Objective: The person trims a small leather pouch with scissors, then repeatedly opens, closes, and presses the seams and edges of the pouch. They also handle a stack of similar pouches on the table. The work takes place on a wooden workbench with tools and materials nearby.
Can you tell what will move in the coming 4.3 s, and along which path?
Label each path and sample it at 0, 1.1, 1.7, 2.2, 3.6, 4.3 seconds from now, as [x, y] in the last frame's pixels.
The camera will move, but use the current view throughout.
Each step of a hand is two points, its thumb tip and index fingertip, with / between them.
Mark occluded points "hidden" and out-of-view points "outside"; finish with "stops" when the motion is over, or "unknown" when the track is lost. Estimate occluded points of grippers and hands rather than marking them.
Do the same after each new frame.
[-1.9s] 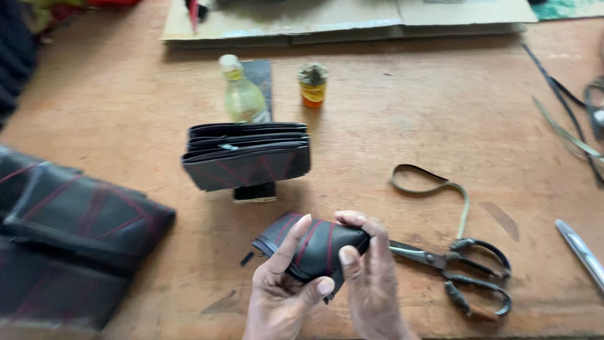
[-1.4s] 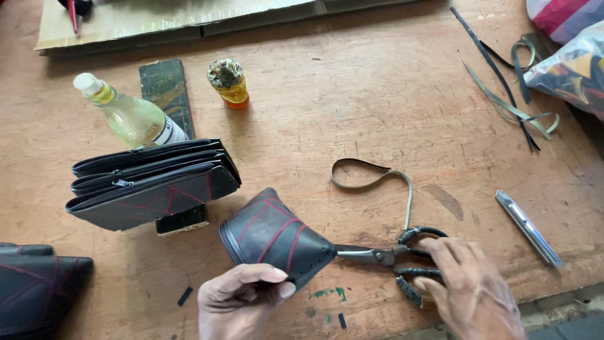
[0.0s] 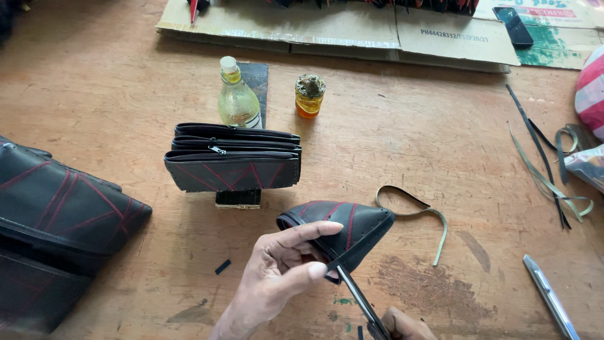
small black leather pouch with red stitching and orange lining: [340, 231] [339, 235] [331, 235] [342, 255] [409, 293] [400, 313]
scissors with black wrapped handles: [370, 317] [375, 318] [403, 317] [428, 301] stops
left hand: [323, 269]/[337, 230] [326, 277]/[334, 230] [316, 278]/[328, 221] [342, 304]/[367, 254] [310, 324]/[319, 297] [282, 303]/[289, 276]
right hand: [372, 321]/[392, 332] [404, 330]/[405, 336] [418, 324]/[426, 313] [360, 331]/[366, 327] [375, 296]/[377, 272] [383, 317]/[381, 290]

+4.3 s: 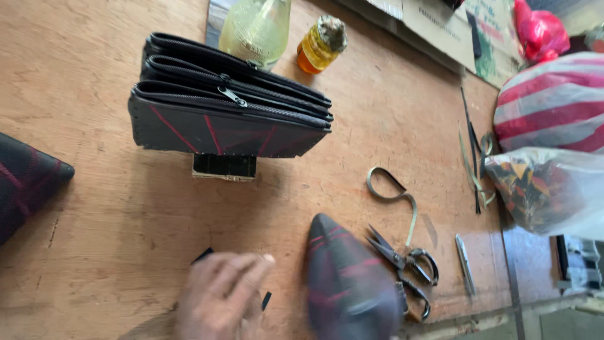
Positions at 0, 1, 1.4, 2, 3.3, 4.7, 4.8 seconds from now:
small black leather pouch with red stitching and orange lining: [349, 281] [398, 244] [376, 256] [361, 251] [366, 251] [401, 252] [400, 244]
left hand: [249, 285]/[261, 257] [279, 327]/[299, 299] [288, 329]/[301, 298] outside/[306, 313] [301, 336]/[317, 315] [283, 329]/[294, 296] [285, 333]/[295, 296]
right hand: [333, 286]/[333, 261] [377, 271]/[372, 245] [383, 293]/[376, 275] [350, 269]/[343, 262] [378, 280]/[369, 253] [376, 284]/[374, 264] [380, 277]/[380, 258]

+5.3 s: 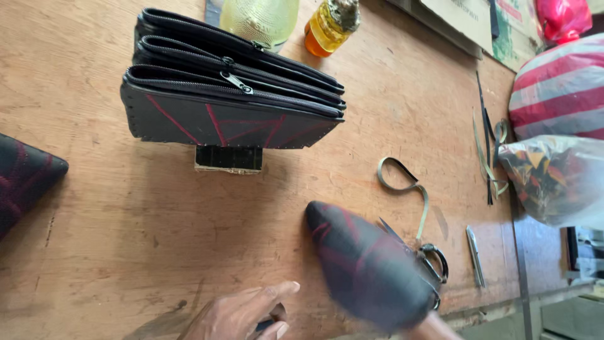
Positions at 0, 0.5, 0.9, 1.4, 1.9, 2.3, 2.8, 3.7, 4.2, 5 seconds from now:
small black leather pouch with red stitching and orange lining: [370, 266] [370, 246] [347, 237] [338, 236] [307, 224] [344, 250] [336, 246] [319, 214] [313, 191] [279, 232]
left hand: [281, 329]/[290, 287] [275, 314]/[283, 273] [272, 283]/[274, 243] [336, 292]/[325, 224] [272, 243]/[269, 209] [340, 320]/[356, 230] [342, 313]/[348, 219] [316, 264]/[317, 220] [315, 226]/[312, 211] [280, 299]/[284, 227]
right hand: [366, 268]/[362, 248] [352, 243]/[352, 223] [318, 252]/[319, 232] [297, 277]/[310, 238] [333, 278]/[333, 258] [356, 309]/[361, 286] [335, 288]/[340, 276] [345, 273]/[333, 215] [321, 229]/[320, 210] [288, 289]/[291, 266]

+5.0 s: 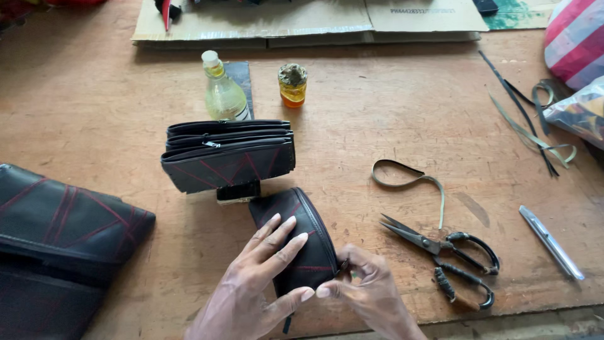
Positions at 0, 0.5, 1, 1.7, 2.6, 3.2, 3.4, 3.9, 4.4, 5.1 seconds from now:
small black leather pouch with red stitching and orange lining: [300, 242] [325, 249] [324, 245] [319, 239] [314, 244] [322, 240] [315, 244] [307, 235] [308, 239] [332, 258]
left hand: [308, 296]/[300, 235] [314, 296]/[318, 236] [329, 266]/[324, 228] [330, 263]/[319, 221] [330, 305]/[306, 274] [350, 297]/[360, 252] [338, 322]/[367, 248] [349, 299]/[349, 274] [347, 299]/[364, 277] [349, 318]/[362, 311]
right hand: [319, 291]/[323, 273] [338, 296]/[353, 221] [340, 260]/[342, 226] [342, 261]/[339, 224] [344, 276]/[336, 261] [378, 288]/[377, 278] [366, 296]/[362, 285] [372, 289]/[366, 276] [377, 297]/[370, 280] [378, 256]/[363, 208]

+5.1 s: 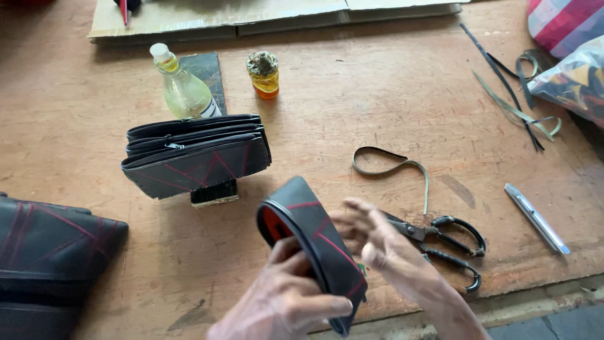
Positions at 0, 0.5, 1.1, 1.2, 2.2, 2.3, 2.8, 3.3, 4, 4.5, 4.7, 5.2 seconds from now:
small black leather pouch with red stitching and orange lining: [316, 253] [320, 254] [310, 239] [306, 228] [335, 245] [342, 245] [337, 262] [331, 251] [311, 260] [300, 260] [300, 264] [310, 262]
left hand: [336, 313]/[348, 306] [311, 278]/[282, 204] [319, 285]/[316, 259] [319, 277]/[317, 256] [317, 284]/[310, 215] [319, 279]/[314, 218] [337, 284]/[325, 234] [344, 273]/[341, 250] [272, 272]/[264, 229] [279, 262]/[278, 242] [281, 256]/[277, 244] [273, 264]/[274, 244]
right hand: [362, 248]/[348, 198] [323, 284]/[316, 224] [337, 291]/[331, 251] [335, 278]/[331, 248] [347, 276]/[375, 232] [350, 277]/[381, 226] [374, 295]/[350, 244] [357, 273]/[352, 257] [369, 246]/[365, 205] [297, 264]/[291, 236] [303, 257]/[299, 238] [334, 280]/[323, 209]

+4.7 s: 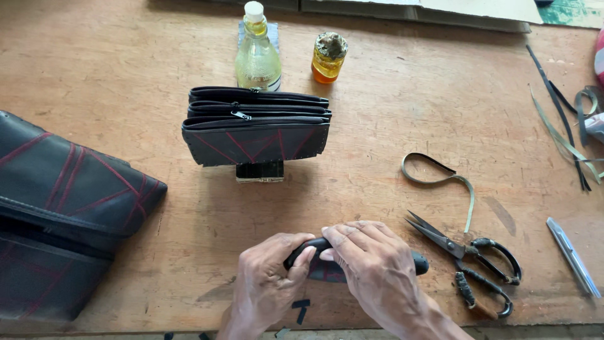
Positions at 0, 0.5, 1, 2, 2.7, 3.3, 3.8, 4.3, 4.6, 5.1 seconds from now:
small black leather pouch with red stitching and orange lining: [328, 260] [344, 261] [345, 265] [340, 271] [342, 290] [354, 281] [368, 281] [372, 279] [363, 279] [342, 256]
left hand: [312, 248]/[308, 235] [308, 256]/[307, 235] [335, 259]/[323, 251] [317, 269]/[290, 249] [318, 300]/[320, 279] [339, 304]/[331, 267] [355, 297]/[345, 274] [364, 296]/[355, 254] [348, 295]/[352, 246] [336, 244]/[340, 212]
right hand: [332, 254]/[331, 234] [365, 284]/[364, 209] [344, 272]/[347, 232] [357, 281]/[354, 226] [334, 304]/[331, 267] [373, 302]/[364, 254] [367, 293]/[361, 259] [384, 285]/[377, 255] [370, 266]/[367, 248] [396, 273]/[372, 237]

